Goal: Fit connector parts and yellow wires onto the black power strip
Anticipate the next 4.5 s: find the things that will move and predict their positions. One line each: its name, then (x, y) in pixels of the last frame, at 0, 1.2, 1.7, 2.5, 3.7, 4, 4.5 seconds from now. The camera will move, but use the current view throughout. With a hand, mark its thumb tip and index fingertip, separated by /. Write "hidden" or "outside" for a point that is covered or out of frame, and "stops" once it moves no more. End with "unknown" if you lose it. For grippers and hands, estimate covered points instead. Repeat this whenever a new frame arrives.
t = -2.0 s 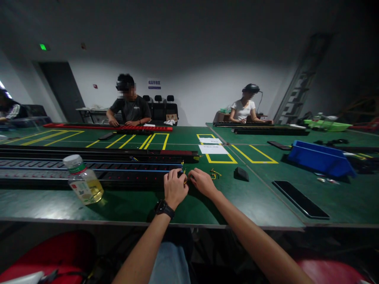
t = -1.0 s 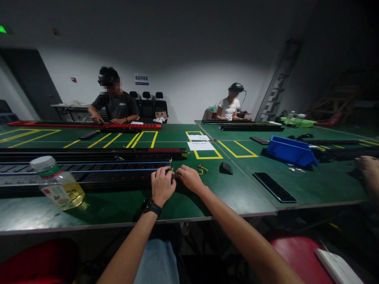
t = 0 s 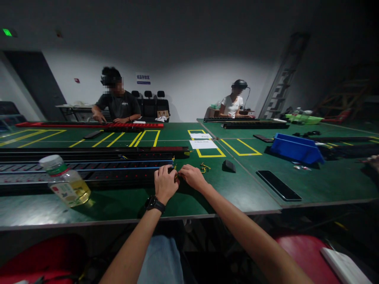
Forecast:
right hand: (181, 174)/(179, 176) (181, 174)/(180, 174) (180, 173)/(180, 174) (181, 173)/(180, 174) (180, 174)/(179, 173) (198, 160)/(196, 159) (205, 167)/(203, 168)

